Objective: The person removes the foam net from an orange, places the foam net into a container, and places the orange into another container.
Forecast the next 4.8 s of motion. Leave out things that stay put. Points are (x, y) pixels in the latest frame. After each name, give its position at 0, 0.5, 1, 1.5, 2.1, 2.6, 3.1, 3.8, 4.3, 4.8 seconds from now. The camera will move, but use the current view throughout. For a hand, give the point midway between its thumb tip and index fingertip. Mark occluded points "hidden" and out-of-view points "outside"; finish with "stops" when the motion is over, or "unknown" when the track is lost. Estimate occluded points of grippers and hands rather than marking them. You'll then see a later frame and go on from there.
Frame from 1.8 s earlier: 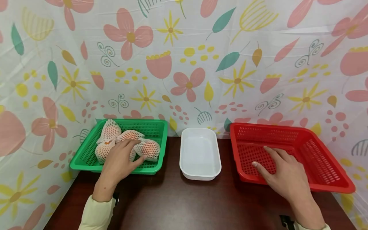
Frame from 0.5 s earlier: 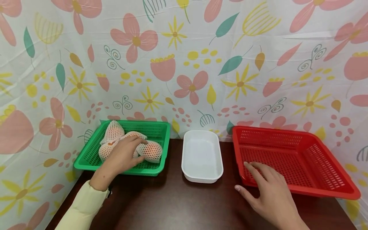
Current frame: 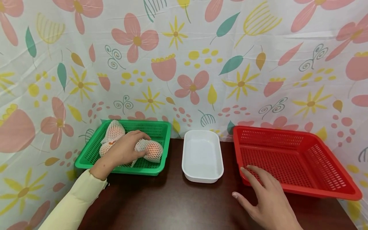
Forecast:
orange: (152, 151) (152, 151) (152, 151) (152, 151) (152, 151) (154, 151) (153, 152) (153, 151) (153, 147) (149, 144)
left hand: (155, 146) (159, 146) (159, 145) (161, 147) (160, 150) (162, 151) (163, 152) (162, 151) (161, 147) (159, 143)
right hand: (242, 183) (235, 191) (229, 195) (226, 197) (223, 199) (223, 200) (223, 201) (223, 202) (223, 202) (224, 198)

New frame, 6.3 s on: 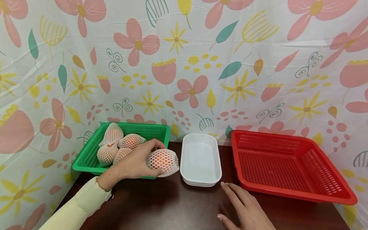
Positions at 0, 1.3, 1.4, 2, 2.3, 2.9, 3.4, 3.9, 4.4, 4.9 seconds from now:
orange: (163, 162) (181, 184) (181, 184) (186, 187) (189, 188) (192, 189) (196, 189) (199, 190) (202, 193) (203, 193)
white foam net: (163, 162) (180, 186) (181, 185) (185, 188) (187, 190) (190, 190) (194, 192) (197, 193) (200, 196) (201, 196)
left hand: (171, 161) (187, 182) (188, 182) (193, 183) (195, 185) (199, 186) (202, 186) (203, 188) (206, 190) (206, 191)
right hand: (222, 199) (224, 201) (223, 201) (223, 198) (221, 199) (217, 195) (215, 195) (214, 199) (212, 202) (209, 202)

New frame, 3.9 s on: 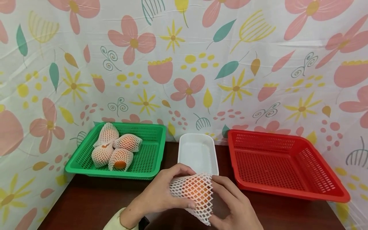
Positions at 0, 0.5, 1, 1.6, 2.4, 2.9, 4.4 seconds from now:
orange: (196, 190) (199, 193) (201, 194) (206, 190) (212, 191) (215, 191) (228, 183)
white foam net: (194, 194) (197, 197) (199, 197) (203, 194) (206, 193) (205, 191) (197, 179)
left hand: (201, 188) (203, 191) (204, 191) (200, 187) (195, 185) (194, 182) (187, 174)
right hand: (212, 200) (209, 203) (207, 203) (216, 198) (217, 196) (219, 194) (234, 186)

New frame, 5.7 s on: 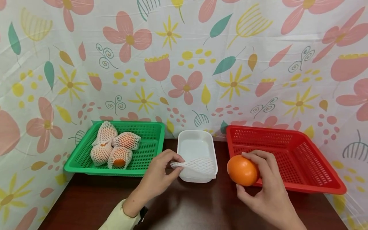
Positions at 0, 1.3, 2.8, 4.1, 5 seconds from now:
orange: (243, 170) (250, 149) (246, 135) (240, 143) (240, 145)
left hand: (189, 167) (195, 167) (199, 169) (201, 173) (201, 172)
right hand: (246, 171) (258, 150) (251, 135) (244, 143) (242, 144)

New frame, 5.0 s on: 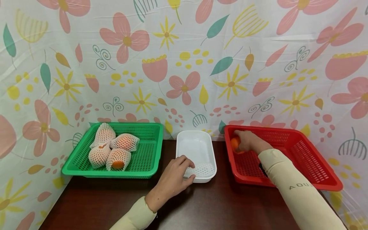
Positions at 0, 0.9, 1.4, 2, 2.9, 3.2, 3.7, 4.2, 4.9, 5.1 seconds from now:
left hand: (200, 172) (199, 171) (198, 169) (197, 169) (195, 166) (194, 165) (191, 165) (184, 165) (169, 160) (164, 160)
right hand: (240, 143) (244, 138) (242, 134) (238, 135) (233, 145) (231, 151) (229, 158) (226, 166) (225, 173) (224, 174)

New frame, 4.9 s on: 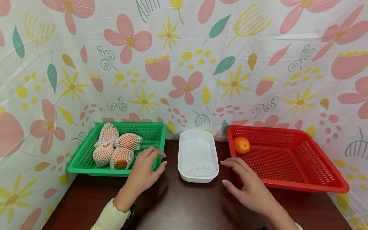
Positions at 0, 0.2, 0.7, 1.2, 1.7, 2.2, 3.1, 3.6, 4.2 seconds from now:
left hand: (172, 160) (166, 160) (147, 156) (138, 157) (134, 152) (133, 151) (129, 153) (133, 153) (131, 155)
right hand: (227, 173) (226, 174) (227, 176) (226, 178) (226, 180) stops

